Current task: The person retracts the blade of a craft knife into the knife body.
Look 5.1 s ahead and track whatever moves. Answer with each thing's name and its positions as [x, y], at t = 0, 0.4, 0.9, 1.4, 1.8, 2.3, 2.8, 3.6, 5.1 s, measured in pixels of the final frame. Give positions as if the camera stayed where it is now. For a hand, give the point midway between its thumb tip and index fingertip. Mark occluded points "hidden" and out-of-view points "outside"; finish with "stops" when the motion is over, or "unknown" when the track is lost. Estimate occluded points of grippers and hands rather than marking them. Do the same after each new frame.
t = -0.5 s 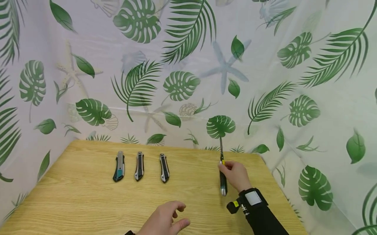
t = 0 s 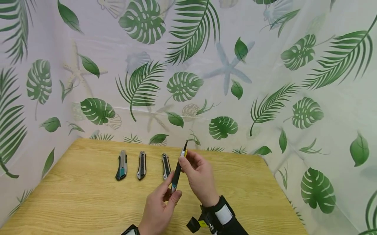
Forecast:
black craft knife with yellow slider: [178, 172] [178, 166] [179, 170] [179, 172] [177, 172] [174, 172] [170, 171] [173, 170] [190, 170]
left hand: [184, 174] [181, 171] [184, 179] [185, 181] [182, 181] [181, 182] [177, 182] [177, 177] [192, 217]
right hand: [187, 152] [185, 153] [186, 154] [185, 156] [182, 158] [177, 162] [173, 170] [174, 170] [195, 168]

